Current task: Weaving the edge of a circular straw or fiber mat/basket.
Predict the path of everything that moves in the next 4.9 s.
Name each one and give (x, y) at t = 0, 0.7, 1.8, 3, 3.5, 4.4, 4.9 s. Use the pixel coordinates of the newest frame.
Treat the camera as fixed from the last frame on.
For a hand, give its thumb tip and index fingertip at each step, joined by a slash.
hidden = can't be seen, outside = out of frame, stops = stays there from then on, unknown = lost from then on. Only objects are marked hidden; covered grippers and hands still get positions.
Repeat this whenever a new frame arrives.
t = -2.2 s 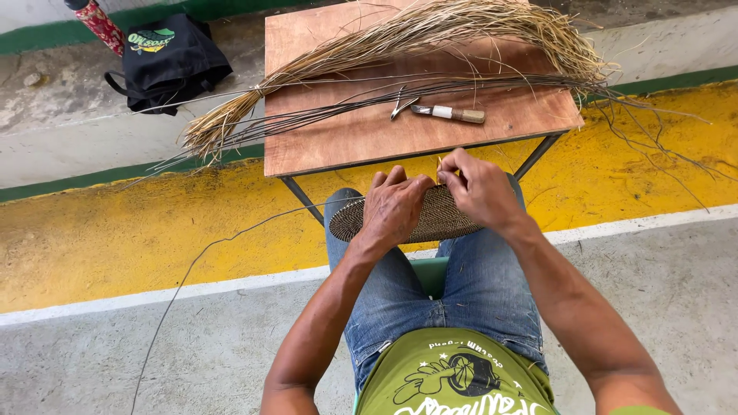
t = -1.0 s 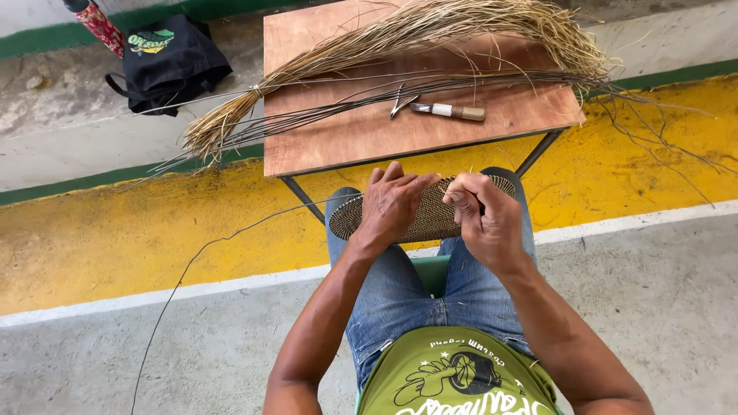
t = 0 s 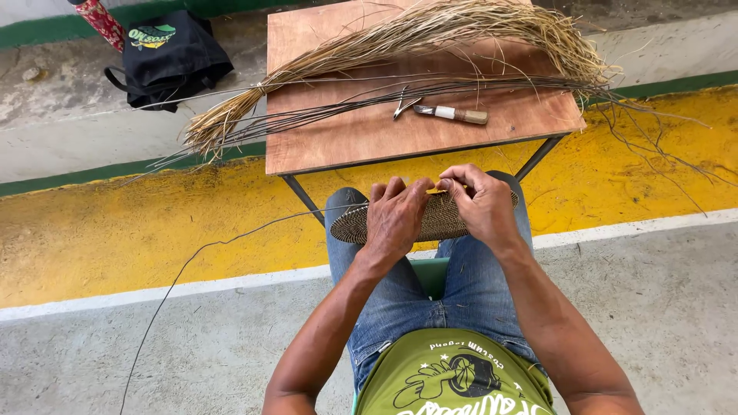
left hand: (430, 199)/(431, 185) (433, 202)/(433, 193) (431, 190)/(425, 188) (425, 211)/(426, 192) (426, 217)/(426, 199) (418, 234)/(405, 229) (421, 203)/(416, 199)
right hand: (446, 181)/(445, 173) (440, 187)/(435, 193) (432, 215)/(435, 206) (446, 193)/(445, 184) (443, 202)/(435, 202) (447, 226)/(449, 218) (447, 202)/(445, 194)

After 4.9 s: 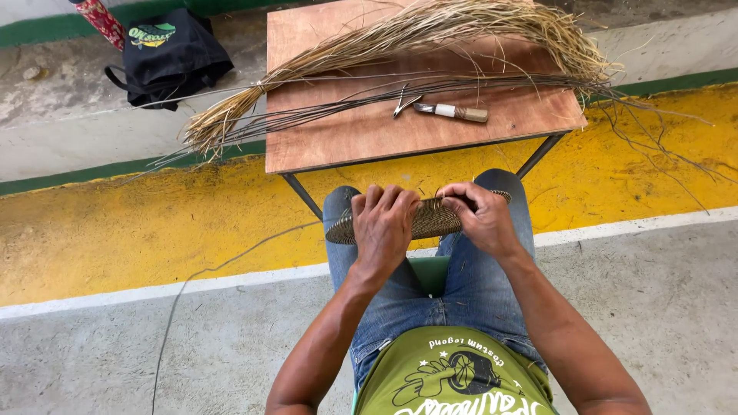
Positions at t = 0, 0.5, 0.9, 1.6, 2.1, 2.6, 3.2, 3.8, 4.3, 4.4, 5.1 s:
left hand: (420, 203)/(415, 199) (421, 203)/(422, 197) (416, 209)/(441, 189) (415, 204)/(435, 185) (418, 202)/(423, 193) (436, 204)/(424, 202) (416, 208)/(426, 189) (415, 209)/(427, 187) (407, 208)/(432, 176) (409, 208)/(434, 174) (418, 197)/(416, 193)
right hand: (446, 201)/(445, 193) (440, 195)/(446, 187) (435, 179)/(437, 180) (446, 203)/(449, 197) (436, 194)/(439, 189) (438, 175)/(449, 148) (445, 178)/(442, 169) (443, 182)/(440, 176) (446, 197)/(442, 177) (429, 211)/(431, 201) (427, 204)/(433, 196)

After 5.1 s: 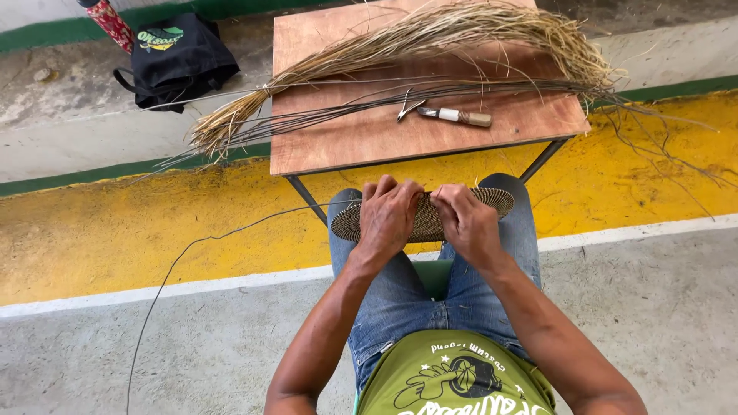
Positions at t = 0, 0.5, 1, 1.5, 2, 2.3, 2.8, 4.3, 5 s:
left hand: (422, 196)/(420, 191) (434, 204)/(425, 199) (434, 202)/(423, 200) (419, 205)/(426, 188) (421, 205)/(427, 181) (420, 205)/(426, 178) (417, 207)/(435, 181) (435, 203)/(422, 203) (421, 206)/(424, 195)
right hand: (431, 203)/(437, 195) (437, 177)/(444, 165) (434, 181)/(429, 168) (441, 184)/(436, 175) (442, 188)/(435, 179) (441, 188)/(435, 179) (439, 193)/(433, 186) (433, 178)/(440, 158) (437, 183)/(434, 173)

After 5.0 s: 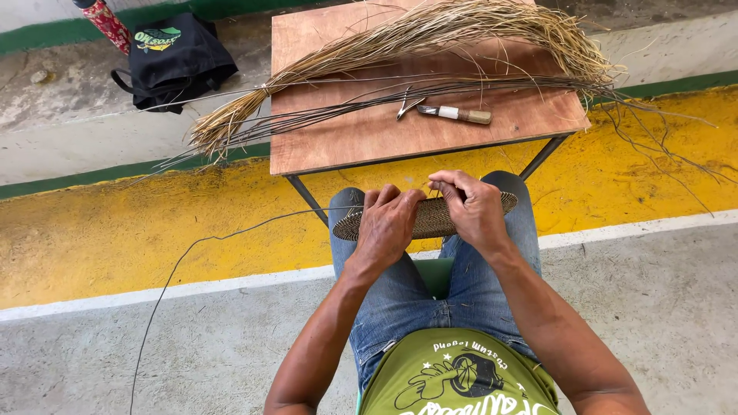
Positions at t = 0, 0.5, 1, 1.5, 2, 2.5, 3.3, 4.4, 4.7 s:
left hand: (420, 207)/(423, 196) (416, 206)/(426, 179) (414, 202)/(433, 179) (415, 194)/(419, 174) (417, 200)/(418, 195) (428, 201)/(418, 195) (415, 207)/(421, 194) (415, 204)/(419, 179) (414, 204)/(420, 179)
right hand: (436, 184)/(433, 173) (438, 190)/(431, 181) (448, 194)/(443, 175) (426, 224)/(429, 219) (432, 191)/(437, 186) (431, 180)/(433, 163) (432, 191)/(430, 183) stops

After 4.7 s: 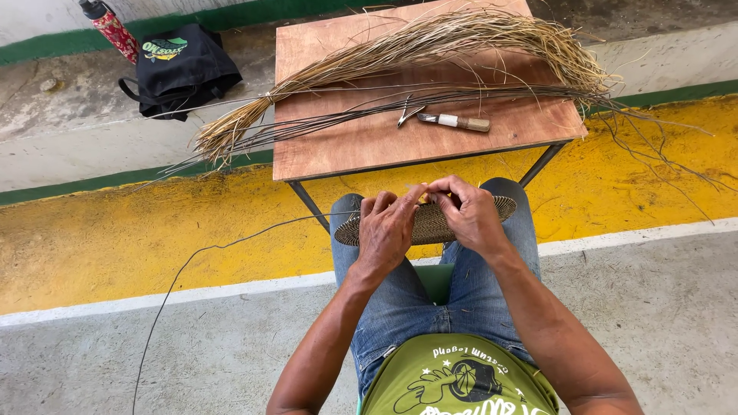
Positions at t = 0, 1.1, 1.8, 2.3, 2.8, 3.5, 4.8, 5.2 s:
left hand: (416, 208)/(423, 183) (415, 198)/(417, 180) (427, 209)/(424, 202) (429, 206)/(419, 202) (428, 207)/(421, 202) (419, 210)/(421, 195) (412, 196)/(410, 177) (420, 206)/(416, 197)
right hand: (434, 193)/(430, 186) (434, 223)/(439, 212) (434, 193)/(439, 191) (435, 201)/(428, 179) (432, 205)/(426, 189) (433, 203)/(425, 193) (419, 207)/(421, 200) (425, 194)/(426, 181)

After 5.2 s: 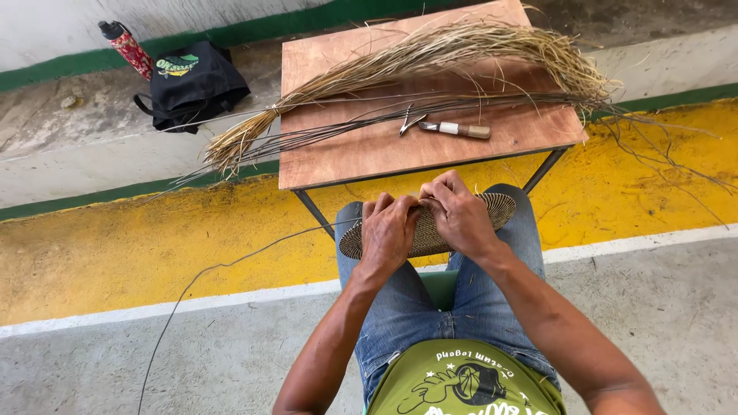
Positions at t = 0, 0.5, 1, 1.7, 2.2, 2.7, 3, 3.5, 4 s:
blue-handled awl: hidden hidden hidden hidden (457, 301) (444, 266) stops
left hand: (420, 212)/(416, 203) (416, 214)/(407, 208) (411, 216)/(397, 206) (419, 222)/(415, 217) (409, 200)/(405, 198) (418, 211)/(419, 202) (420, 215)/(421, 206) stops
right hand: (424, 200)/(425, 188) (423, 212)/(425, 201) (424, 216)/(423, 206) (422, 209)/(422, 206) (443, 317)/(442, 303) (439, 231)/(425, 232) stops

